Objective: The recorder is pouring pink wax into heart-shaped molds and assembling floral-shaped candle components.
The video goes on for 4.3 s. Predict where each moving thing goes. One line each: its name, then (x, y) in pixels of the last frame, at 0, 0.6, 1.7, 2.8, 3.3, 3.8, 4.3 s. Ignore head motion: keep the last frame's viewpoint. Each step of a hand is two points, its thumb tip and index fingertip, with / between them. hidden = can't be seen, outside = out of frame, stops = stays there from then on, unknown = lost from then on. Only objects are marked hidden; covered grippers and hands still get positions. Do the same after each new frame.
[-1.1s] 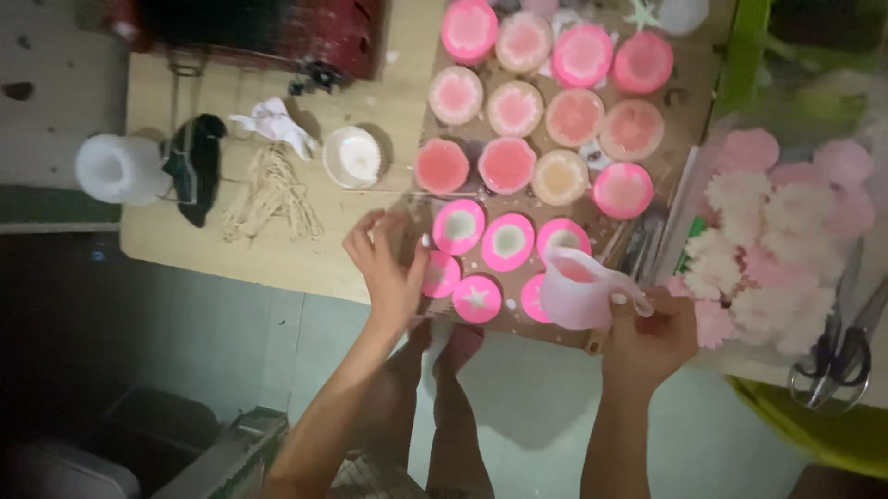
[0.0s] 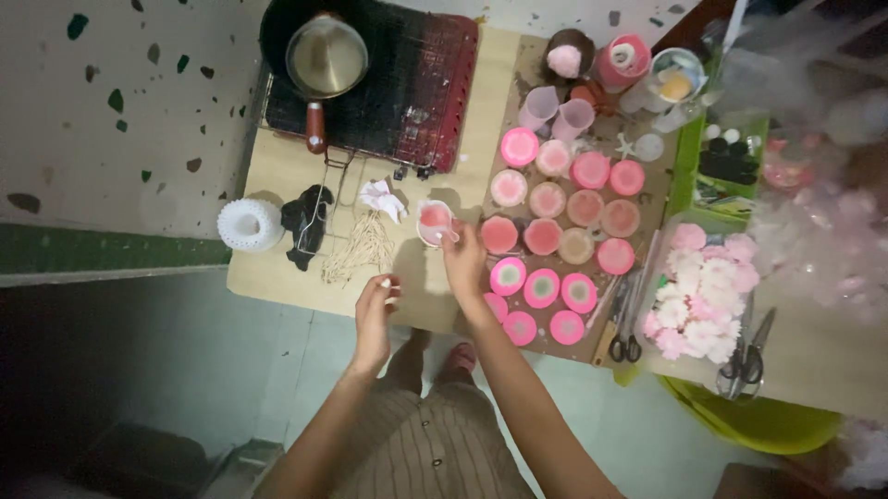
small plastic pouring cup with pink wax: (436, 219) (453, 231) stops
crumpled white tissue: (382, 200) (382, 200) (370, 202) (536, 313) (433, 315) (432, 312) (425, 293)
left hand: (383, 285)/(394, 280) (315, 266)/(448, 223) (357, 239)/(311, 200) (522, 353)/(523, 329) (421, 321)/(431, 314) (424, 319)/(431, 310) (413, 285)/(421, 287)
right hand: (445, 236)/(456, 226) (486, 262)/(499, 246) (372, 234)/(365, 217) (529, 338)/(529, 316) (442, 343)/(457, 346) (447, 328)/(446, 324) (520, 324)/(521, 324)

